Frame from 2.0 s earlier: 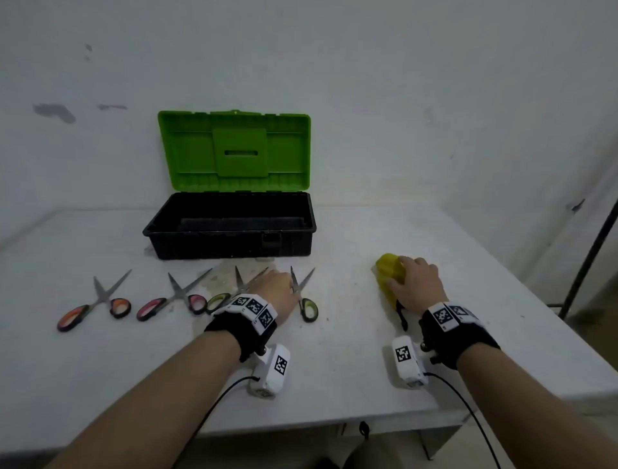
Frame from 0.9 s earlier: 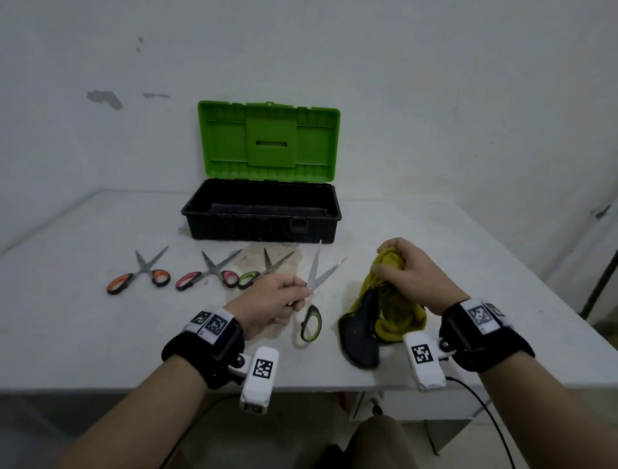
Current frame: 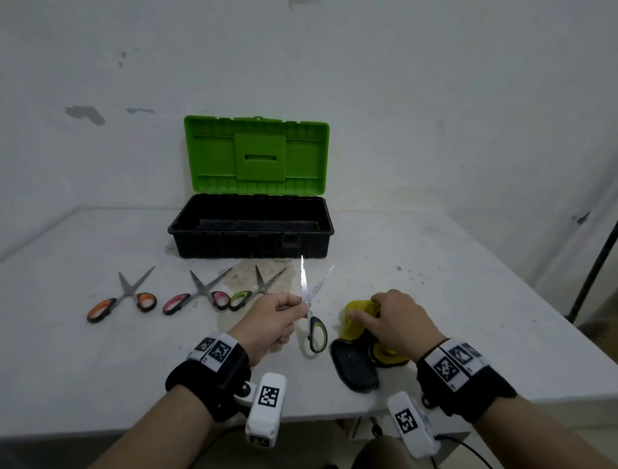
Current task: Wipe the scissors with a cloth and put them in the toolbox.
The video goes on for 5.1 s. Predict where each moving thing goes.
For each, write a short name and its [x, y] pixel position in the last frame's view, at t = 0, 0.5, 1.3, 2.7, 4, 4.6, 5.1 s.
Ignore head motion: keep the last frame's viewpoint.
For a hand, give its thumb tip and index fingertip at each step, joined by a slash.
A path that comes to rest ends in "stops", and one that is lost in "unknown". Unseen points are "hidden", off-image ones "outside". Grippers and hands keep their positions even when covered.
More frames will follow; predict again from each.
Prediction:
green and black handled scissors: [308, 304] [313, 304] [325, 306] [326, 305] [331, 306] [329, 289] [319, 290]
yellow and black cloth: [363, 343] [374, 331] [351, 340] [374, 312] [359, 337] [361, 329] [355, 336]
left hand: [306, 305]/[307, 311] [312, 303]/[311, 308] [326, 305]/[324, 310] [325, 309]/[322, 311] [326, 315]/[330, 305] [323, 284]/[326, 278] [319, 280]/[322, 284]
right hand: [351, 309]/[373, 314] [387, 283]/[381, 292] [335, 303]/[339, 298] [367, 274]/[367, 271] [355, 291]/[352, 289] [359, 281]/[358, 281] [350, 292]/[348, 290]

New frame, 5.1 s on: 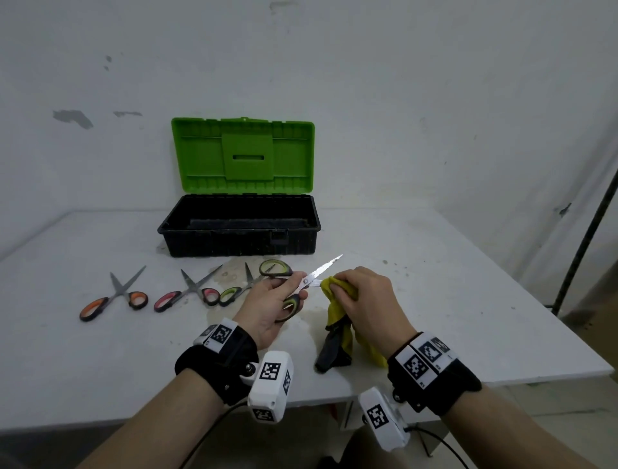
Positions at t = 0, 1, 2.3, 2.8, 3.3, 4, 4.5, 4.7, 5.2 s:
yellow and black cloth: [338, 325] [335, 305] [342, 299] [322, 316] [320, 323] [334, 305] [351, 300] [329, 313] [309, 320]
right hand: [332, 283]/[330, 282] [339, 261]/[338, 264] [347, 253]/[348, 255] [323, 271]/[326, 271] [325, 280]/[323, 284] [334, 258]/[332, 257] [350, 249]/[347, 249] [322, 261]/[320, 261] [308, 291]/[302, 276]

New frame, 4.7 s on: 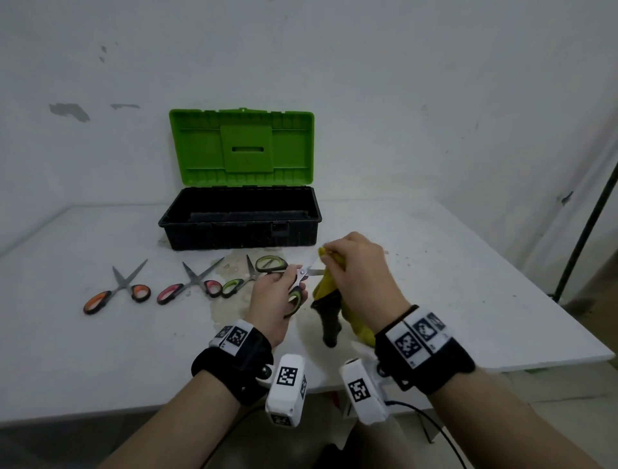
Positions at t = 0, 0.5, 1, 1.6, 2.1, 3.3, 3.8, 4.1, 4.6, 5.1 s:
yellow and black cloth: [331, 302] [312, 309] [321, 317] [316, 320] [317, 328] [318, 323] [326, 321] [326, 314] [327, 321] [330, 319]
left hand: [295, 265]/[306, 270] [294, 260]/[307, 269] [297, 259]/[312, 275] [297, 258]/[312, 265] [298, 269]/[310, 272] [301, 287]/[312, 280] [296, 279]/[299, 272] [304, 279]/[307, 274] [299, 277]/[304, 272] [307, 282]/[310, 267]
right hand: [324, 251]/[322, 251] [310, 281]/[303, 267] [310, 267]/[308, 265] [309, 279]/[308, 281] [311, 287]/[304, 287] [301, 274]/[300, 282] [319, 269]/[318, 278] [321, 262]/[319, 267] [323, 275]/[321, 282] [325, 280]/[320, 282]

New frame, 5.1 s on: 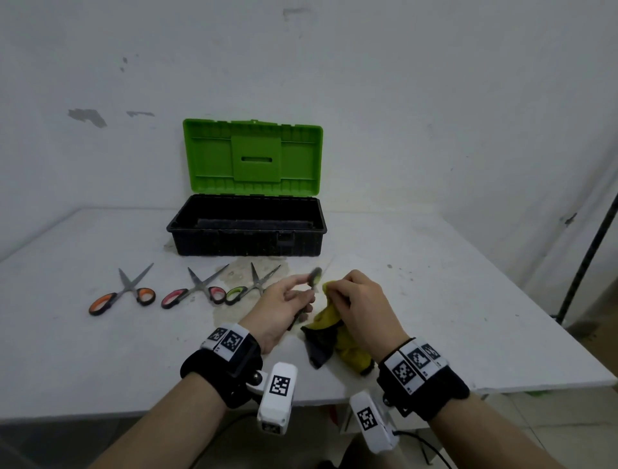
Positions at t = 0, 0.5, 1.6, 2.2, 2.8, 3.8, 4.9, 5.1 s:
yellow and black cloth: [333, 331] [359, 321] [345, 326] stops
left hand: [312, 293]/[314, 278] [307, 294]/[307, 294] [316, 294]/[318, 298] [314, 291]/[316, 296] [311, 292]/[313, 298] [315, 295]/[316, 301] [306, 279]/[307, 273] [305, 274]/[307, 276]
right hand: [329, 291]/[324, 293] [366, 272]/[358, 276] [334, 286]/[330, 287] [337, 284]/[333, 285] [345, 277]/[340, 276] [339, 289]/[334, 288] [346, 281]/[343, 286] [343, 284]/[339, 288]

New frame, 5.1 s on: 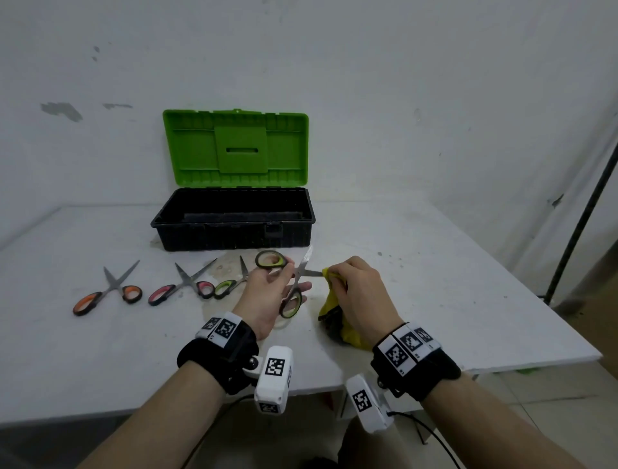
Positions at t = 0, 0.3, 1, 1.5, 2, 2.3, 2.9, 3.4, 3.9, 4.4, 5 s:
yellow and black cloth: [336, 313] [332, 315] [319, 319] [342, 280] [345, 294] [340, 302] [320, 321] [314, 333] [322, 328] [323, 327] [335, 320]
left hand: [293, 265]/[295, 266] [300, 276]/[301, 270] [303, 273]/[309, 272] [293, 274]/[299, 272] [296, 274]/[302, 272] [301, 278]/[307, 277] [302, 277]/[309, 275] [296, 270]/[304, 266] [304, 286]/[311, 273] [306, 290]/[314, 282] [301, 288]/[303, 275]
right hand: [331, 273]/[327, 277] [321, 275]/[316, 275] [312, 281]/[308, 282] [338, 250]/[334, 252] [340, 249]/[336, 251] [337, 256]/[332, 258] [314, 269]/[313, 273] [302, 290]/[293, 289] [310, 279]/[303, 273] [305, 280]/[298, 282] [327, 272]/[320, 275]

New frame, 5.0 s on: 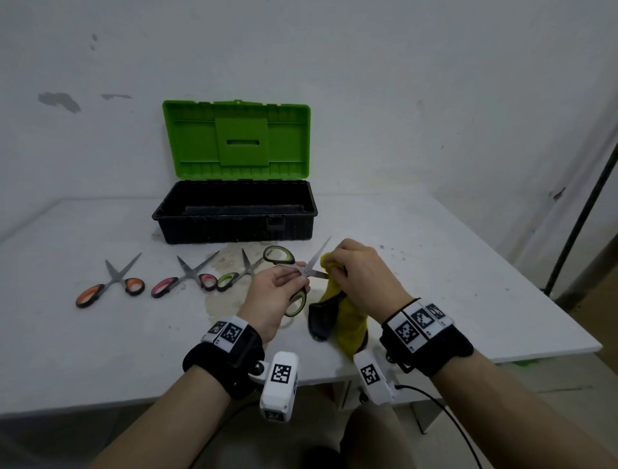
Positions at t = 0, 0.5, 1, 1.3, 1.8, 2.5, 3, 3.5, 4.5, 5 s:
green and black handled scissors: [305, 272] [306, 268] [303, 267] [302, 270] [298, 266] [299, 255] [314, 246] [312, 241] [281, 182] hidden
yellow and black cloth: [339, 311] [333, 311] [326, 311] [328, 323] [323, 321] [361, 298] [360, 307] stops
left hand: [304, 280]/[307, 267] [300, 261]/[309, 261] [298, 262]/[306, 260] [295, 260]/[305, 260] [290, 257]/[301, 258] [289, 252]/[300, 250] [295, 246]/[302, 246] [290, 265]/[292, 259] [214, 192]/[214, 186] [154, 213]/[162, 223]
right hand: [330, 264]/[324, 267] [319, 264]/[313, 266] [321, 274]/[311, 270] [321, 286]/[309, 283] [319, 287]/[308, 285] [356, 257]/[356, 255] [321, 266]/[321, 277] [319, 257]/[318, 265] [278, 201]/[292, 217] [276, 208]/[289, 207]

